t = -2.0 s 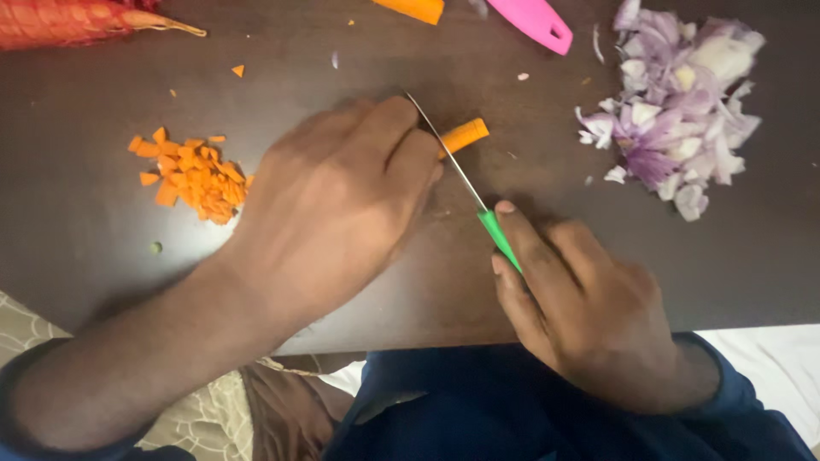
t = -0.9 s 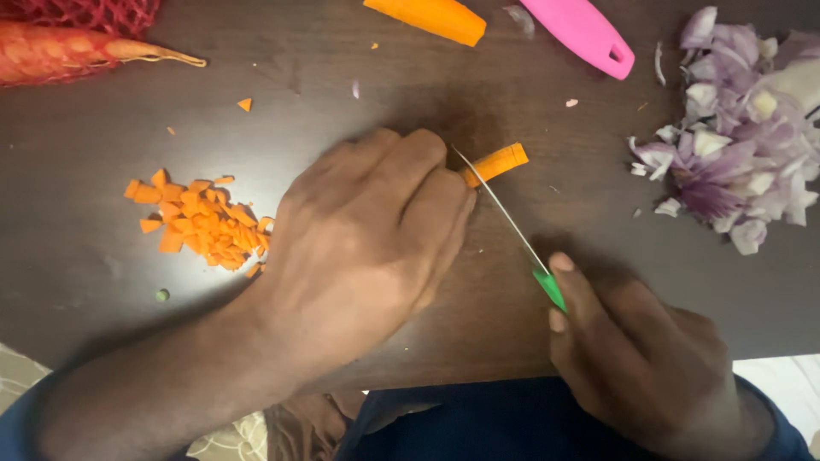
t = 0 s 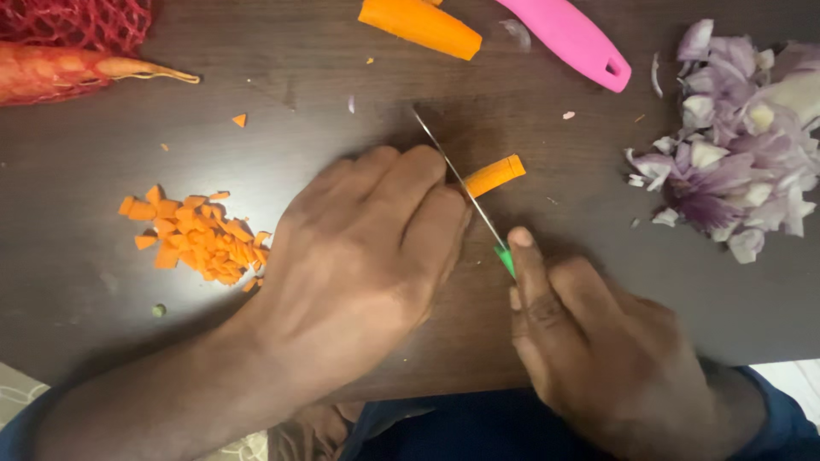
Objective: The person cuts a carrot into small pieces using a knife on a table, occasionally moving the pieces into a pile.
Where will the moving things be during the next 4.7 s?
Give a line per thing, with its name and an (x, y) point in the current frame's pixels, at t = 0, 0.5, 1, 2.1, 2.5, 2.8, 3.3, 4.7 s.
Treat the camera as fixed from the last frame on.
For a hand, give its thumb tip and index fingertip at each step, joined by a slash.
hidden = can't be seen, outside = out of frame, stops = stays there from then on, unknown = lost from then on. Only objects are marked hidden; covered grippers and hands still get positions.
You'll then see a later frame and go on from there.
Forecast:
green-handled knife: (497, 238) (546, 289) (520, 267) (511, 266) (511, 259) (497, 244) (512, 265) (509, 255)
thin carrot strip: (492, 177) (499, 177) (504, 187) (490, 170) (497, 170) (490, 169) (496, 173) (484, 158)
left hand: (450, 224)/(441, 217) (464, 211)/(439, 215) (465, 225)/(441, 239) (449, 220)/(429, 224) (457, 227)/(440, 226) (451, 222)/(429, 225) (453, 230)/(439, 226) (443, 225)/(420, 211)
right hand: (521, 292)/(519, 236) (567, 324)/(571, 287) (547, 306)/(545, 268) (537, 317)/(532, 265) (526, 296)/(523, 254) (529, 297)/(523, 260) (539, 307)/(536, 262) (531, 299)/(525, 257)

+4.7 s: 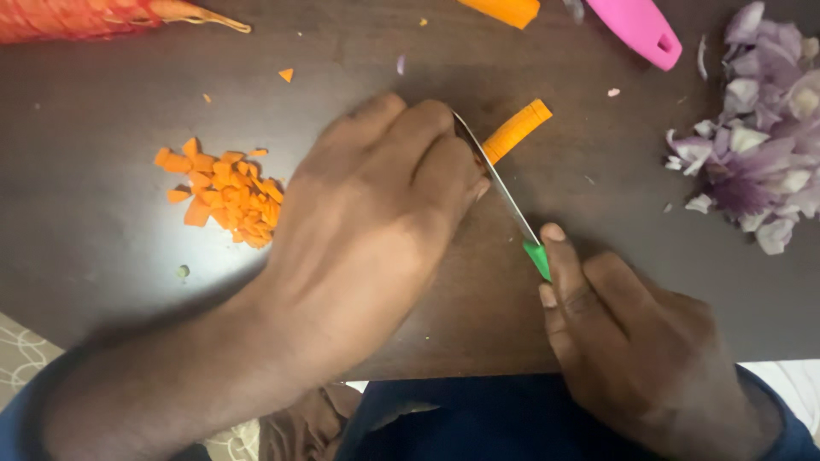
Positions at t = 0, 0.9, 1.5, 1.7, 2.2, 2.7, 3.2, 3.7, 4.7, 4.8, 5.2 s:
green-handled knife: (530, 237) (613, 266) (581, 275) (528, 280) (523, 268) (514, 262) (514, 263) (516, 267) (545, 274) (545, 275) (520, 277)
small carrot end piece: hidden (472, 182) (480, 215) (489, 210) (499, 202) (497, 197) (503, 194) (504, 195) (493, 211) (492, 212) (482, 196)
left hand: (472, 192)/(452, 174) (479, 204)/(436, 200) (465, 230)/(455, 213) (472, 227)/(459, 210) (482, 210)/(479, 199) (478, 217)/(475, 198) (482, 222)/(475, 212) (485, 213)/(477, 205) (471, 229)/(486, 191) (473, 229)/(476, 196) (480, 219)/(460, 194)
right hand: (550, 283)/(549, 237) (617, 315)/(631, 261) (596, 312)/(605, 267) (549, 321)/(557, 274) (546, 310)/(553, 264) (536, 313)/(541, 259) (535, 314)/(543, 253) (537, 315)/(545, 260) (560, 311)/(569, 270) (560, 312)/(569, 268) (543, 317)/(548, 276)

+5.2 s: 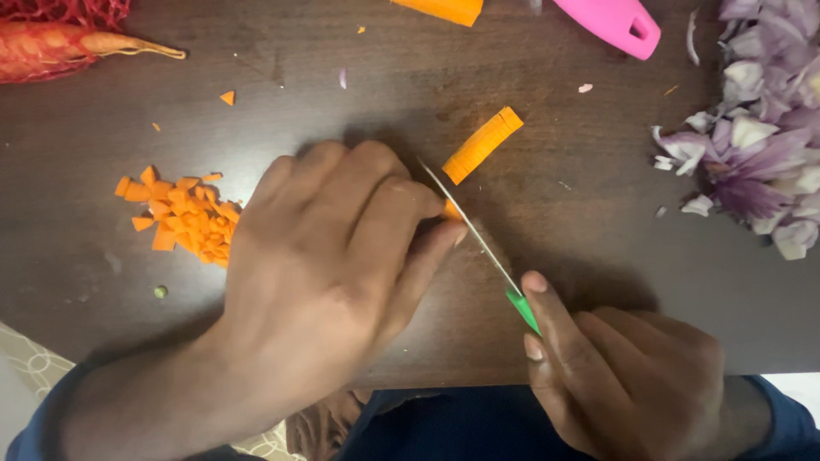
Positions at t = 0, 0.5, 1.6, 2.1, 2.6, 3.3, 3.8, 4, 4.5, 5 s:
green-handled knife: (510, 283) (512, 280) (507, 270) (508, 271) (495, 288) (594, 273) (713, 272) (684, 277) (657, 270) (629, 280)
thin carrot strip: (483, 145) (483, 145) (483, 145) (483, 145) (483, 145) (483, 145) (483, 145) (483, 145) (422, 156) (389, 171)
left hand: (454, 233)/(426, 211) (413, 227)/(445, 166) (411, 231)/(428, 186) (409, 221)/(425, 186) (397, 249)/(422, 210) (202, 252)/(194, 242) (291, 263)/(320, 192) (347, 221)/(469, 148) (410, 218)/(482, 139) (394, 252)/(361, 163)
right hand: (537, 324)/(537, 284) (552, 314)/(540, 268) (557, 308)/(532, 277) (562, 304)/(545, 280) (555, 311)/(537, 288) (638, 340)/(647, 298) (699, 343)/(741, 268) (686, 343)/(727, 281) (677, 326)/(699, 276) (652, 335)/(675, 281)

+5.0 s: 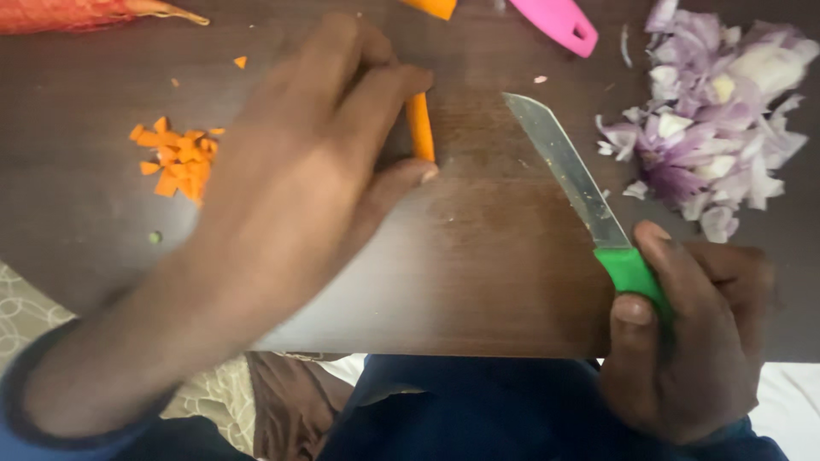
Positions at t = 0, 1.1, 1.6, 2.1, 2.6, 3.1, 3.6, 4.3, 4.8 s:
green-handled knife: (612, 243) (544, 220) (546, 239) (544, 278) (538, 259) (537, 233) (537, 212) (538, 234) (536, 226)
thin carrot strip: (422, 127) (477, 154) (459, 137) (458, 159) (452, 143) (460, 144) (465, 141) (465, 136) (469, 142)
left hand: (422, 180)/(415, 84) (419, 160)/(450, 117) (390, 177)/(417, 107) (382, 197)/(393, 157) (379, 171)/(398, 124) (401, 165)/(408, 129) (406, 154)/(408, 126) (393, 174)/(413, 119) (389, 198)/(409, 141)
right hand: (632, 291)/(650, 243) (596, 262)/(579, 217) (602, 269)/(577, 226) (584, 297)/(583, 274) (620, 323)/(575, 246) (618, 285)/(566, 225) (590, 238)/(560, 200) (583, 270)/(574, 243) (589, 252)/(561, 221)

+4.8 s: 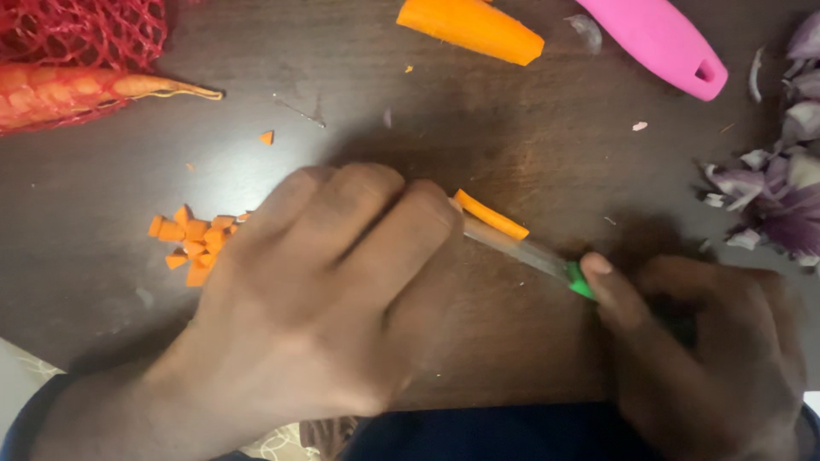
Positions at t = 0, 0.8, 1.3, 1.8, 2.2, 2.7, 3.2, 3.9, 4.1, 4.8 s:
green-handled knife: (561, 270) (566, 276) (575, 283) (574, 284) (574, 281) (573, 272) (569, 278) (574, 265) (574, 260) (623, 274)
thin carrot strip: (492, 215) (498, 227) (499, 231) (498, 233) (502, 231) (504, 232) (505, 222) (498, 240) (498, 245) (504, 256)
left hand: (408, 308)/(427, 248) (430, 271)/(448, 220) (444, 263)/(462, 221) (438, 293)/(450, 247) (441, 303)/(438, 268) (437, 287)/(448, 247) (437, 288)/(444, 253) (440, 280)/(464, 234) (427, 264)/(460, 218) (479, 263)/(474, 183)
right hand: (620, 298)/(592, 273) (619, 300)/(593, 273) (627, 306)/(612, 275) (628, 309)/(609, 275) (635, 299)/(612, 266) (649, 298)/(609, 257) (641, 326)/(601, 280) (660, 295)/(612, 244) (666, 287)/(618, 235) (668, 303)/(667, 276)

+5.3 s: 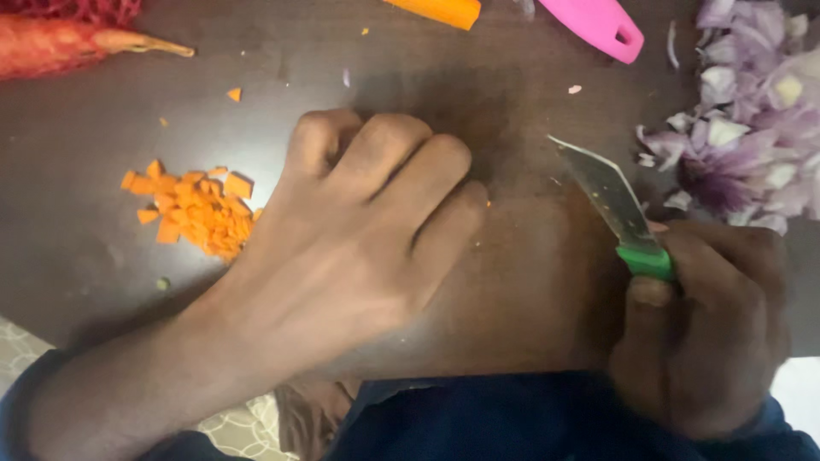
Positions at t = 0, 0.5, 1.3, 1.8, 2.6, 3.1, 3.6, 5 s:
green-handled knife: (637, 241) (619, 236) (591, 211) (579, 206) (596, 259) (602, 289) (677, 405) (662, 298)
thick peeled carrot chunk: (436, 9) (436, 9) (436, 9) (436, 9) (436, 9) (436, 9) (436, 9) (514, 147)
left hand: (442, 237)/(469, 186) (234, 238)/(231, 208) (239, 276)/(221, 279) (235, 258)/(207, 263) (182, 269)/(197, 239) (180, 278)/(214, 255) (320, 379)/(370, 352) (476, 309)/(498, 265)
right hand: (649, 278)/(671, 255) (642, 278)/(649, 251) (621, 267)/(621, 229) (621, 266)/(615, 230) (618, 297)/(632, 270) (629, 323)/(637, 296) (681, 450)/(712, 392) (614, 352)/(704, 324)

